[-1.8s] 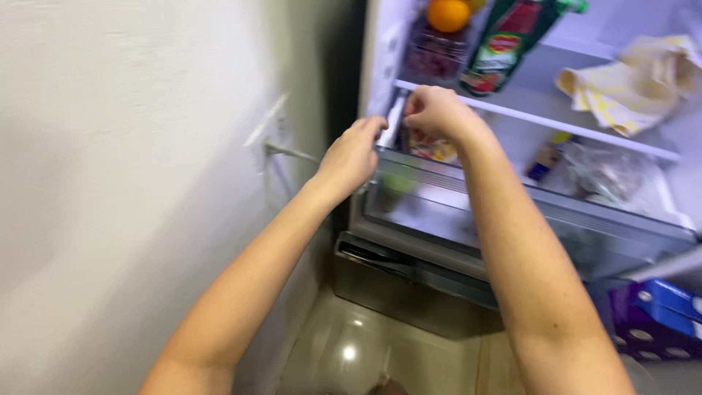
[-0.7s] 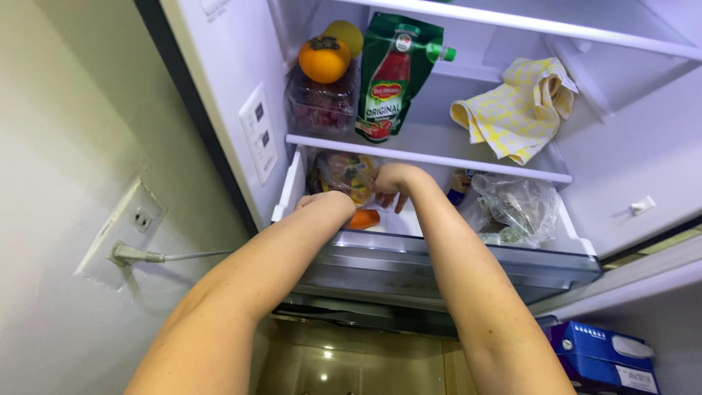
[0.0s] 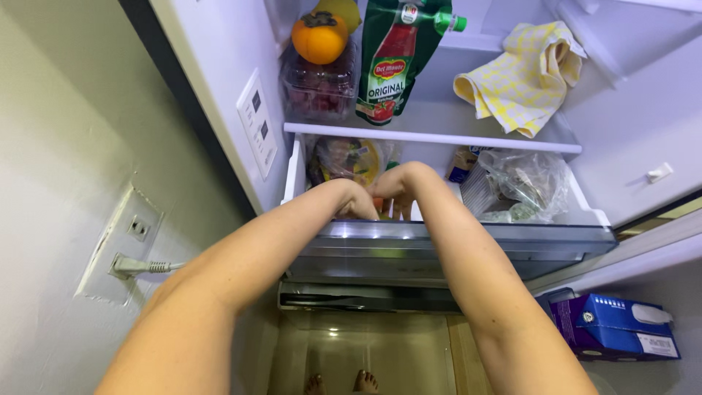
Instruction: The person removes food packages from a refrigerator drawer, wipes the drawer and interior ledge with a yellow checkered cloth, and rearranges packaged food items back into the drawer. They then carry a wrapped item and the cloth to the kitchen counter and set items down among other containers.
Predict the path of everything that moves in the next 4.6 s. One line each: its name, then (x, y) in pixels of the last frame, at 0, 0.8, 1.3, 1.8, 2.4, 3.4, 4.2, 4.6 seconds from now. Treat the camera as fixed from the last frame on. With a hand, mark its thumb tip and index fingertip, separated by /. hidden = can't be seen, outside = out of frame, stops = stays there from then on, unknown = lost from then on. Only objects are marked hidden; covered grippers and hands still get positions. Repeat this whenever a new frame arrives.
orange carrot: (381, 204) (381, 204) (359, 207) (365, 206) (365, 206) hidden hidden hidden
dark purple eggplant: hidden hidden hidden (325, 206) (325, 206) (325, 206) (335, 197) (351, 181)
left hand: (384, 236)/(375, 242) (365, 232)/(358, 230) (344, 212)/(339, 212) (347, 191)/(342, 186) (357, 220)/(372, 197) (336, 190)/(332, 192) (327, 169)/(327, 164) (327, 152)/(330, 151)
right hand: (362, 198)/(374, 216) (362, 193)/(354, 190) (354, 210)/(347, 198) (413, 168)/(391, 153) (394, 178)/(387, 166) (360, 191)/(355, 185) (362, 187)/(367, 172) (382, 188)/(368, 174)

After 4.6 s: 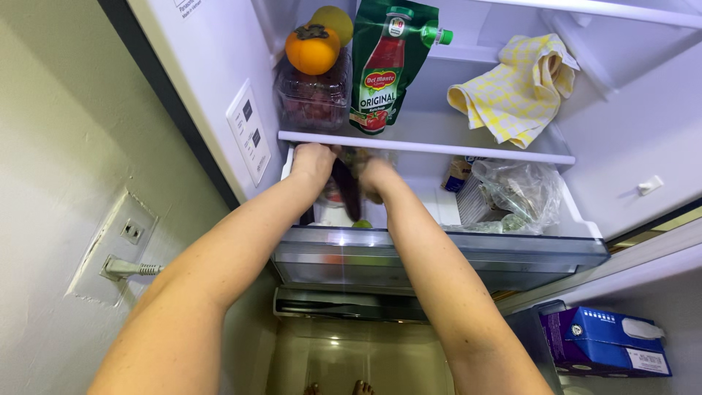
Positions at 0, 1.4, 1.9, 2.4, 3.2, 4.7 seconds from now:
dark purple eggplant: (347, 189) hidden hidden hidden (322, 197) (322, 197)
left hand: (324, 160)/(327, 159) (322, 192)/(324, 194) (323, 223)/(322, 224) (325, 211)/(326, 211) (365, 141)/(357, 144) (410, 166)/(413, 161)
right hand: (378, 196)/(365, 182) (325, 208)/(333, 213) (335, 202)/(342, 205) (340, 212)/(346, 213) (382, 156)/(383, 146) (411, 261)/(399, 215)

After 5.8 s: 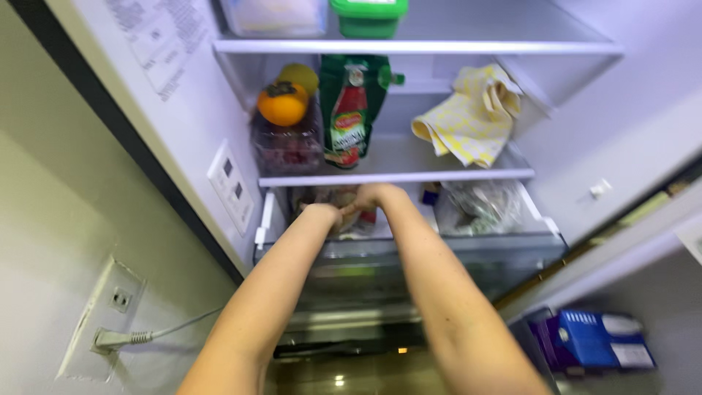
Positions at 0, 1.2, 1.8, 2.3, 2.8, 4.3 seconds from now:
clear plastic crisper drawer: (404, 244) (407, 248) (398, 227) (394, 213) stops
yellow checkered cloth: (472, 115) (472, 115) (472, 115) (472, 115) (463, 115) (460, 187)
plastic-wrapped food package with yellow label: (346, 211) (331, 207) hidden hidden hidden hidden
left hand: (335, 228)/(334, 218) (380, 214)/(374, 199) (398, 209)/(385, 175) (396, 203)/(384, 164) (383, 193)/(384, 156) (387, 211)/(388, 204)
right hand: (347, 218)/(354, 200) (404, 275)/(385, 209) (393, 224)/(399, 155) (407, 183)/(406, 157) (413, 143)/(427, 130) (421, 186)/(431, 165)

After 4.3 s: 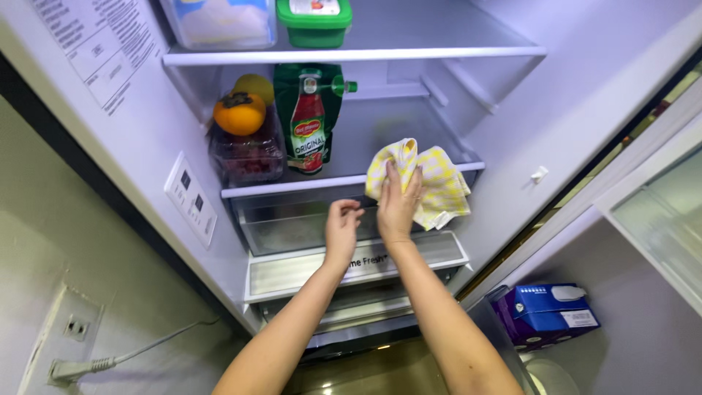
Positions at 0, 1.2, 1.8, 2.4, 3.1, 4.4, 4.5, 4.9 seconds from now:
yellow checkered cloth: (419, 182) (430, 212) (371, 218) (285, 240) (432, 213) (293, 228) (305, 227) (420, 217)
left hand: (354, 211)/(355, 204) (387, 231)/(385, 215) (351, 234)/(344, 218) (273, 252)/(276, 242) (382, 248)/(381, 235) (290, 258)/(276, 248) (303, 253)/(286, 244) (376, 257)/(367, 235)
right hand: (384, 184)/(391, 163) (440, 204)/(459, 193) (378, 205)/(390, 185) (255, 241)/(250, 216) (429, 207)/(453, 207) (280, 231)/(264, 212) (294, 229)/(282, 211) (420, 212)/(442, 192)

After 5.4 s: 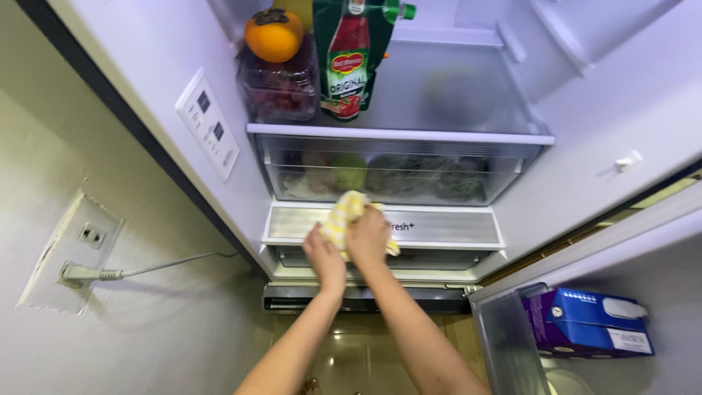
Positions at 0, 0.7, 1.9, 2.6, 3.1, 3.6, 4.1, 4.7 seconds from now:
yellow checkered cloth: (353, 223) (371, 222) (310, 233) (265, 183) (258, 196) (399, 241) (471, 262) (359, 253)
left hand: (328, 241)/(318, 223) (357, 249)/(358, 220) (297, 265)/(275, 246) (283, 272)/(275, 250) (290, 275)/(289, 258) (322, 294)/(325, 276) (371, 293)/(376, 274) (330, 289)/(332, 280)
right hand: (353, 224)/(364, 212) (376, 222)/(380, 213) (287, 248)/(313, 216) (266, 188)/(279, 163) (264, 220)/(255, 187) (389, 271)/(378, 250) (490, 269)/(478, 249) (365, 250)/(360, 242)

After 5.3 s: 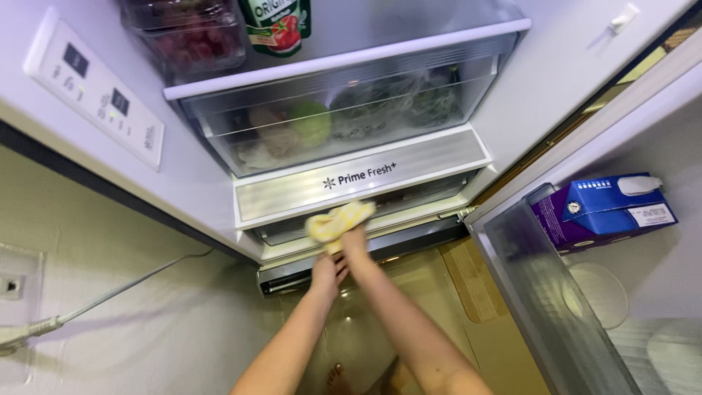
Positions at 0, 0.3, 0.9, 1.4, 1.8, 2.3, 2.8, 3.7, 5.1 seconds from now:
yellow checkered cloth: (338, 223) (428, 203) (355, 228) (268, 266) (346, 234) (308, 241) (275, 253) (275, 258) (336, 230)
left hand: (330, 248)/(335, 246) (368, 240)/(370, 231) (323, 253)/(325, 247) (275, 276)/(283, 268) (322, 260)/(326, 257) (290, 253)/(299, 250) (281, 255)/(271, 253) (271, 259)/(277, 248) (343, 245)/(326, 230)
right hand: (340, 220)/(348, 209) (435, 195)/(445, 189) (346, 226)/(364, 213) (272, 276)/(255, 260) (342, 242)/(334, 226) (330, 233)/(328, 226) (289, 239)/(294, 226) (285, 246)/(287, 228) (343, 233)/(370, 216)

